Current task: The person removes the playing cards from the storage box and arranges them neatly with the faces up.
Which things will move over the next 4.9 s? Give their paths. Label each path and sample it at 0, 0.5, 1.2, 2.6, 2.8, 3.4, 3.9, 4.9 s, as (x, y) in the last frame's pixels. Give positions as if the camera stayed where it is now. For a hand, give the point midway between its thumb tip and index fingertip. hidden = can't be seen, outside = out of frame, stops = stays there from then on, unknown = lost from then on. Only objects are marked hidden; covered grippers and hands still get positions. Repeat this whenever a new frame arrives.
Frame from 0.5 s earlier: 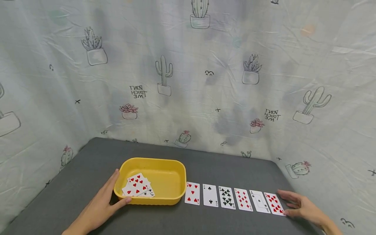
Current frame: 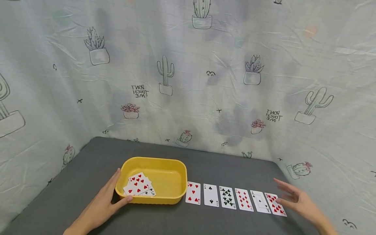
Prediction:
right hand: (275, 191) (238, 183) (166, 174) (142, 183) (141, 183) (140, 185) stops

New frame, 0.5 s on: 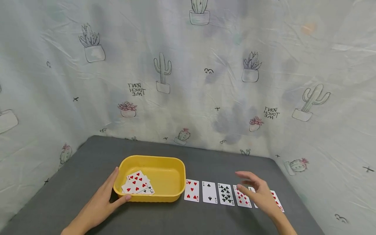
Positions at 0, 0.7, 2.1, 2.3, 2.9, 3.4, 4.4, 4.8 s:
right hand: (236, 181) (164, 173) (140, 182) stops

